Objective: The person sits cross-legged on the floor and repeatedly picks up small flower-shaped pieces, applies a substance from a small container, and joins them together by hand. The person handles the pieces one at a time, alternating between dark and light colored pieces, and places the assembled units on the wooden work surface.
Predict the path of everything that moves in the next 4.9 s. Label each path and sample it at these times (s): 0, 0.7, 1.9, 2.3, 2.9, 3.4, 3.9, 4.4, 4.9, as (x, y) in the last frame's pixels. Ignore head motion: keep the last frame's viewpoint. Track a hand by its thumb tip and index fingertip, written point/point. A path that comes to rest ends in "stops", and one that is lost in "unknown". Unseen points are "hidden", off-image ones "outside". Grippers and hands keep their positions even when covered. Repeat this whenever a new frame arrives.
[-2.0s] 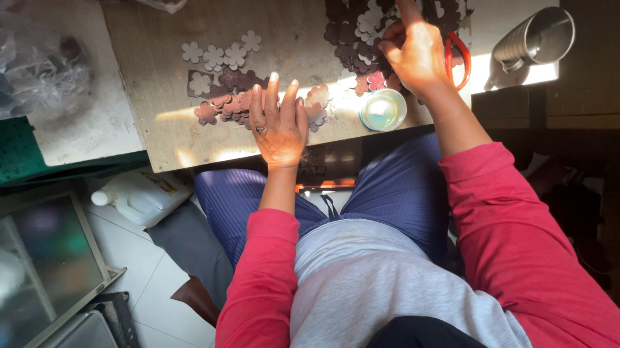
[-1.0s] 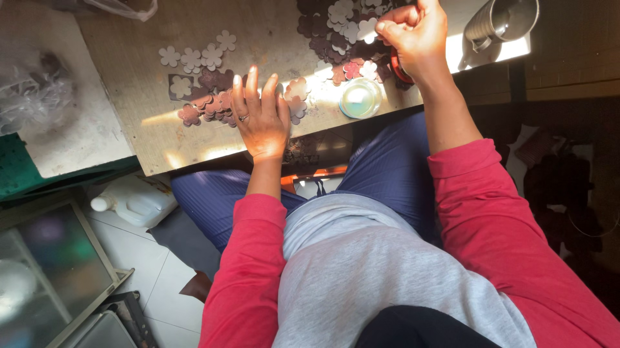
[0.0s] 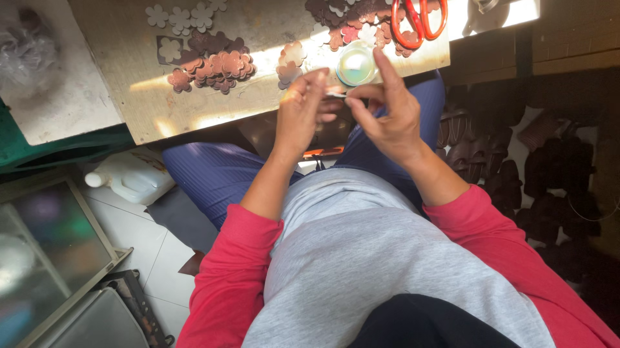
brown flower cutout with white back: (336, 94) (310, 124) (337, 122) (338, 123) (340, 126) (343, 118) (343, 112) (343, 125) (338, 133)
brown flower cutout: (289, 74) (289, 74) (289, 74) (289, 74) (289, 74) (302, 92) (316, 111) (330, 130) (336, 135)
left hand: (321, 82)/(326, 73) (307, 122)/(306, 112) (324, 126)/(319, 96) (324, 126)/(316, 93) (327, 126)/(321, 96) (303, 91)/(303, 79) (293, 67)/(288, 66) (324, 119)/(332, 100) (313, 116)/(328, 100)
right hand: (353, 99)/(385, 48) (344, 87)/(358, 64) (353, 133)/(344, 119) (354, 135)/(343, 119) (367, 122)/(372, 86) (356, 120)/(374, 75) (357, 114)/(372, 73) (358, 122)/(366, 74) (353, 130)/(360, 82)

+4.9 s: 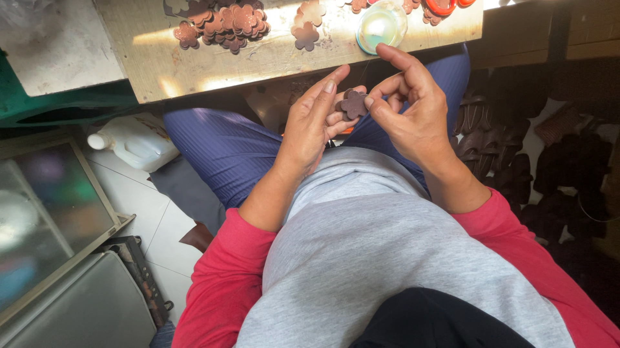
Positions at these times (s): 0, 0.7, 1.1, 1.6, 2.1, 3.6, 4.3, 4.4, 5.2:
brown flower cutout with white back: (354, 104) (351, 106) (349, 104) (348, 100) (350, 96) (225, 22) hidden hidden hidden
brown flower cutout: (352, 105) (350, 106) (347, 105) (347, 102) (350, 98) (225, 23) hidden hidden hidden
left hand: (328, 83)/(345, 68) (330, 87)/(344, 70) (335, 93)/(342, 70) (344, 98)/(336, 64) (346, 102)/(323, 62) (240, 16)/outside (321, 86)/(316, 63) (318, 86)/(313, 65) (333, 72)/(325, 49)
right hand: (369, 102)/(383, 48) (365, 102)/(382, 47) (362, 100)/(377, 46) (372, 92)/(389, 38) (358, 103)/(374, 49) (465, 28)/outside outside outside outside

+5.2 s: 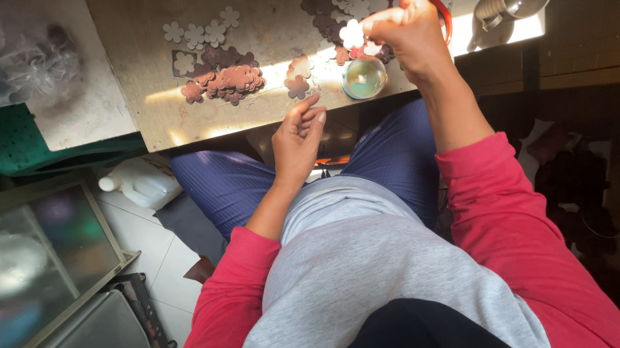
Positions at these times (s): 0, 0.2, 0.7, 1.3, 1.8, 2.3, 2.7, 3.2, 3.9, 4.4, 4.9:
brown flower cutout with white back: (352, 34) (337, 96) (310, 126) (311, 125) (328, 127) (336, 134) (338, 132) (335, 133) (342, 143) (356, 122) (353, 130)
brown flower cutout: (296, 86) (296, 86) (296, 86) (296, 86) (296, 86) (296, 86) (296, 86) (296, 86) (296, 86) (301, 87) (321, 103)
left hand: (323, 116)/(315, 97) (329, 112)/(318, 91) (309, 126)/(307, 117) (307, 126)/(306, 113) (317, 130)/(313, 106) (326, 134)/(324, 108) (325, 132)/(323, 105) (321, 132)/(318, 105) (335, 137)/(332, 113) (299, 80)/(290, 70) (316, 104)/(309, 102)
right hand: (363, 25)/(371, 3) (350, 88)/(353, 37) (355, 104)/(367, 78) (355, 102)/(377, 83) (388, 133)/(378, 123) (352, 144)/(344, 133) (351, 150)/(342, 137) (361, 146)/(352, 139) (354, 141)/(361, 98) (369, 126)/(386, 86) (367, 130)/(377, 89)

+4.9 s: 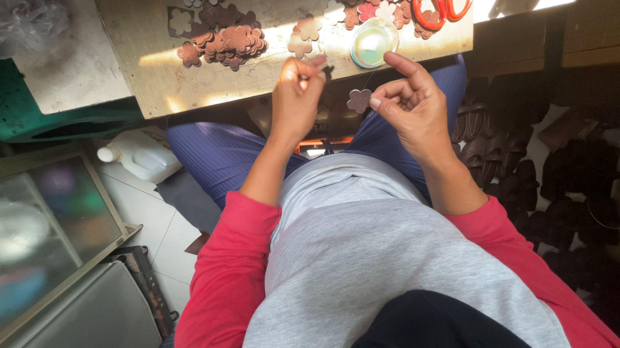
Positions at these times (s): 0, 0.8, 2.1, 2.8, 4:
brown flower cutout with white back: (359, 101) (352, 127) (348, 126) (341, 112) (230, 28)
brown flower cutout: (326, 72) (349, 127) (348, 128) (341, 114) (230, 28)
left hand: (322, 73)/(314, 70) (328, 102)/(346, 94) (345, 127)/(334, 88) (342, 120)/(316, 78) (230, 33)/outside
right hand: (375, 101)/(388, 56) (367, 123)/(369, 66) (424, 78)/(509, 23) (353, 116)/(380, 49) (396, 58)/(435, 6)

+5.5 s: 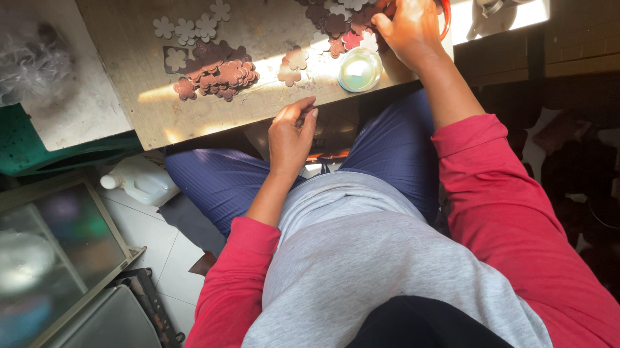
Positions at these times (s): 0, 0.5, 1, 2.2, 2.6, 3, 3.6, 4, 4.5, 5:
brown flower cutout with white back: hidden (346, 106) (330, 132) (323, 122) (330, 120) (332, 125) (333, 127) (335, 127) (322, 124) (325, 122)
left hand: (314, 112)/(312, 100) (329, 112)/(329, 98) (325, 123)/(329, 115) (316, 125)/(313, 107) (319, 123)/(315, 99) (322, 126)/(316, 100) (321, 127)/(315, 102) (321, 126)/(315, 102) (312, 123)/(301, 97) (312, 122)/(303, 96)

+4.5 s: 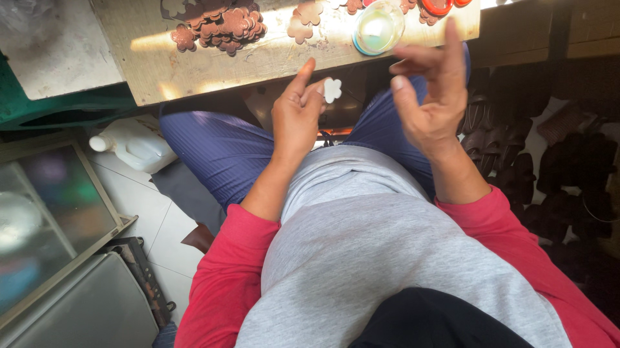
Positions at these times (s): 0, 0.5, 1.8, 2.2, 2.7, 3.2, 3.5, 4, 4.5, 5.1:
brown flower cutout with white back: (331, 90) (334, 88) (361, 87) (359, 94) (349, 118) (348, 118) (345, 118) (343, 115) (339, 104) (339, 104)
brown flower cutout: (299, 31) (299, 31) (312, 12) (330, 68) (345, 117) (346, 120) (344, 120) (343, 117) (339, 106) (339, 106)
left hand: (321, 87)/(311, 59) (321, 87)/(313, 57) (312, 9)/(303, 1) (325, 69)/(324, 53) (333, 113)/(338, 83) (333, 112)/(339, 83) (330, 112)/(337, 82) (341, 111)/(334, 80) (334, 106)/(325, 70) (339, 108)/(314, 65)
right hand: (400, 77)/(459, 30) (363, 90)/(400, 32) (376, 89)/(413, 32) (379, 93)/(406, 28) (363, 111)/(370, 47) (360, 108)/(372, 48) (359, 108)/(373, 47) (355, 107)/(374, 43) (357, 100)/(382, 37) (351, 102)/(367, 46)

